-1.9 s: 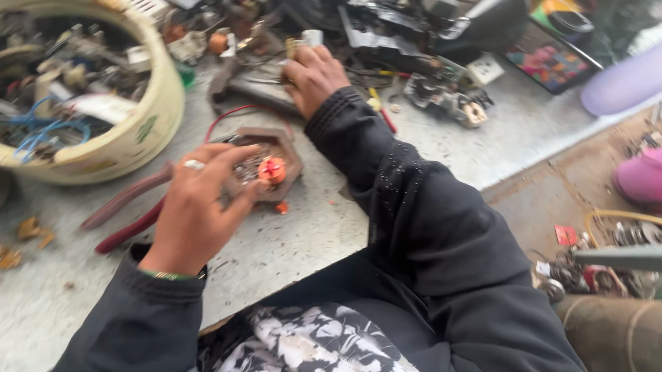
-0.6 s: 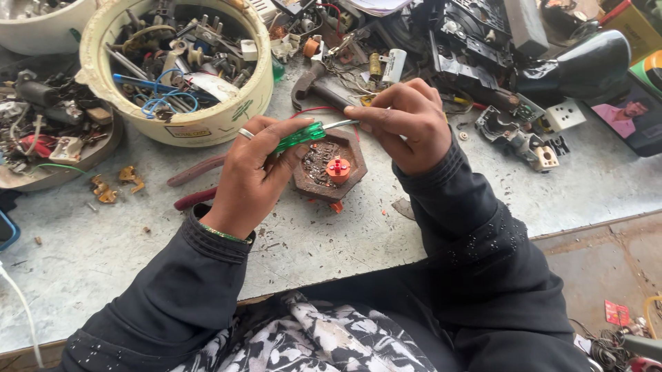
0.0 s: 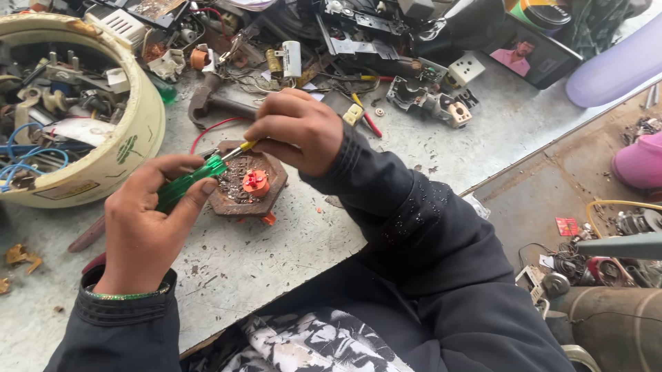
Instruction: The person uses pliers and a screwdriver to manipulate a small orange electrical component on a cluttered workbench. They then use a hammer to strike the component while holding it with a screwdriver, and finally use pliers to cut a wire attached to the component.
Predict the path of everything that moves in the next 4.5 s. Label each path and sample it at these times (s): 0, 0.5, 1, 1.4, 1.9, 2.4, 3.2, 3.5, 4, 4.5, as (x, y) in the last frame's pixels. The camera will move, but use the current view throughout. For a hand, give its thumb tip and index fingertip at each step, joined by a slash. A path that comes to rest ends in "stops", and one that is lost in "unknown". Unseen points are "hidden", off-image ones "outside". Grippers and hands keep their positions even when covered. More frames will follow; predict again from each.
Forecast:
green-handled screwdriver: (210, 168) (216, 165) (177, 159) (173, 159) (175, 156) (171, 156) (188, 162) (190, 161) (207, 147) (188, 152)
small orange electrical component: (255, 183) (255, 183) (261, 181) (253, 172) (243, 179) (241, 179) (239, 182) (237, 182) (235, 185) (232, 185)
claw hammer: (233, 105) (233, 105) (233, 105) (233, 105) (233, 105) (233, 105) (233, 105) (233, 105) (233, 105) (252, 105)
left hand: (212, 183)/(200, 161) (206, 185)/(193, 156) (173, 170)/(175, 149) (184, 160)/(180, 142) (201, 162)/(190, 138) (198, 164)/(185, 141) (219, 172)/(200, 146) (222, 172)/(203, 147) (232, 164)/(218, 130) (214, 163)/(210, 144)
right hand: (255, 152)/(245, 136) (266, 160)/(259, 146) (282, 187)/(257, 134) (285, 173)/(261, 151) (275, 182)/(257, 157) (273, 182)/(258, 154) (272, 181)/(257, 154) (272, 182)/(256, 154) (276, 183)/(248, 139) (278, 128)/(271, 101)

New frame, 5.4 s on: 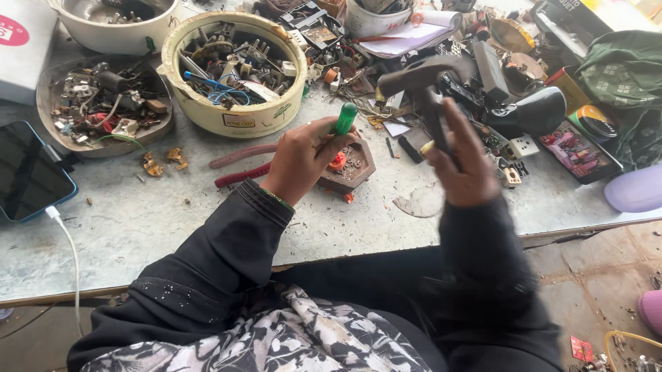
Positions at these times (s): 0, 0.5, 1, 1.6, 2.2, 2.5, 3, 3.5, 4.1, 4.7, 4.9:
green-handled screwdriver: (344, 123) (346, 130) (323, 126) (299, 143) (308, 122) (311, 115) (319, 116) (329, 123) (337, 137) (337, 140) (347, 143)
small orange electrical component: (337, 161) hidden hidden hidden (359, 129) (349, 157) (338, 168) (335, 171) (337, 166) stops
claw hammer: (429, 112) (462, 105) (386, 136) (364, 131) stops
left hand: (351, 141)/(350, 124) (351, 147)/(353, 132) (336, 137)/(334, 128) (319, 154)/(320, 147) (326, 134)/(326, 125) (330, 130)/(329, 120) (335, 133)/(331, 118) (343, 139)/(337, 124) (347, 156)/(343, 135) (346, 159)/(342, 134) (349, 162)/(347, 132)
right hand: (435, 153)/(454, 104) (457, 164)/(460, 111) (385, 157)/(379, 123) (386, 57)/(384, 47) (366, 139)/(355, 115) (363, 166)/(350, 147) (347, 184)/(333, 162) (343, 189)/(337, 164) (334, 187)/(329, 154) (335, 186)/(328, 153) (344, 188)/(335, 157)

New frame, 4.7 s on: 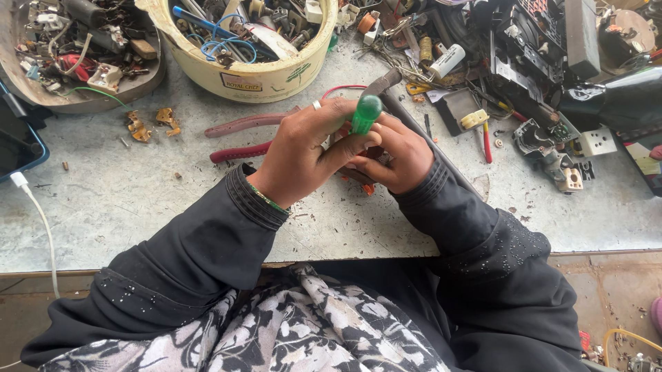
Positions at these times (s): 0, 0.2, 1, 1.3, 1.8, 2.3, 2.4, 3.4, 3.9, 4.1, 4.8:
green-handled screwdriver: (364, 118) (376, 123) (362, 123) (350, 126) (371, 116) (386, 110) (386, 109) (365, 92) (364, 92) (368, 94) (370, 93)
small orange electrical component: (361, 151) (363, 153) (370, 161) (373, 164) (373, 164) (373, 164) (373, 164) (373, 164) (376, 163) (377, 156) (349, 155)
claw hammer: (411, 122) (411, 122) (411, 122) (411, 122) (411, 122) (435, 119) (471, 108) (465, 148) (435, 144) stops
left hand: (372, 142)/(372, 111) (375, 147)/(378, 109) (365, 146)/(369, 124) (360, 146)/(359, 132) (371, 140)/(375, 121) (384, 134)/(386, 110) (385, 132)/(386, 110) (374, 116)/(370, 103) (373, 119)/(373, 101) stops
right hand: (355, 165)/(351, 125) (365, 167)/(359, 130) (368, 162)/(367, 128) (434, 121)/(447, 93) (440, 117)/(448, 107) (436, 137)/(447, 120) (458, 141)/(472, 120) (462, 177)/(473, 135) (401, 152)/(386, 133) (388, 148)/(382, 130) (381, 155)/(372, 133)

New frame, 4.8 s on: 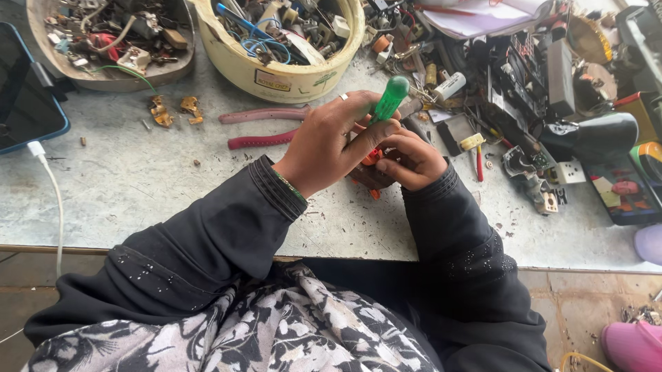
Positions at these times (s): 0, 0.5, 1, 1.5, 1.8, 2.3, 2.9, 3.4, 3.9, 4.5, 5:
green-handled screwdriver: (387, 105) (381, 113) (379, 119) (381, 122) (380, 123) (379, 118) (401, 95) (383, 94) (393, 95) (392, 85) (387, 92)
small orange electrical component: (371, 157) (373, 157) (381, 157) (384, 160) (382, 160) (382, 158) (389, 158) (384, 158) stops
left hand: (392, 130)/(390, 112) (388, 137)/(390, 116) (385, 141)/(391, 120) (389, 146)/(390, 126) (386, 146)/(388, 127) (385, 140)/(391, 121) (404, 120)/(402, 106) (391, 117)/(388, 109) (397, 117)/(391, 106) (396, 111)/(390, 105) (392, 117)/(387, 108)
right hand: (381, 166)/(375, 145) (376, 170)/(372, 134) (380, 168)/(376, 131) (378, 167)/(376, 126) (376, 165)/(374, 122) (370, 165)/(366, 132) (360, 163)/(361, 127) (355, 163)/(361, 128) (354, 162)/(358, 130) (344, 165)/(355, 132) (343, 169)/(354, 138)

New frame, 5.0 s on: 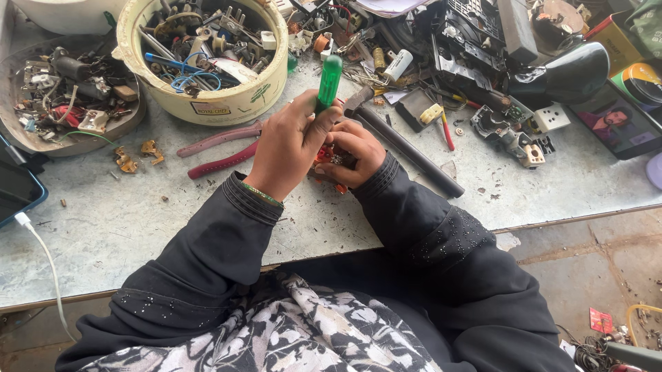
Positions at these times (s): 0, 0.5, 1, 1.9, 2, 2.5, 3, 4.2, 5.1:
green-handled screwdriver: (328, 89) (321, 102) (326, 115) (309, 98) (313, 103) (311, 98) (299, 89) (312, 104) (309, 110)
left hand: (338, 112)/(334, 104) (333, 122)/(332, 112) (335, 136)/(336, 119) (324, 117)/(323, 110) (328, 121)/(326, 112) (327, 117)/(326, 109) (315, 107)/(320, 103) (330, 123)/(332, 114) (326, 127)/(326, 119)

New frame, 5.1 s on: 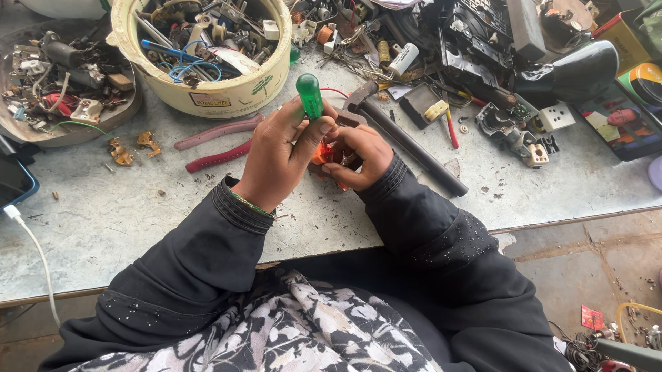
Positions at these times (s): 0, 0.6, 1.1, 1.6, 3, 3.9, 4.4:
green-handled screwdriver: (312, 103) (316, 101) (324, 112) (334, 117) (363, 102) (377, 98) (377, 99)
claw hammer: (401, 138) (401, 138) (401, 138) (401, 138) (402, 140) (587, 107) (553, 110)
left hand: (330, 121)/(329, 114) (332, 124)/(331, 113) (338, 132)/(338, 121) (341, 137)/(346, 121) (353, 126)/(371, 114) (360, 120)/(374, 118) (363, 121)/(374, 122)
right hand: (328, 170)/(331, 137) (331, 166)/(331, 137) (340, 170)/(335, 143) (337, 167)/(325, 141) (401, 151)/(414, 125) (536, 160)/(539, 145) (515, 163)/(557, 105)

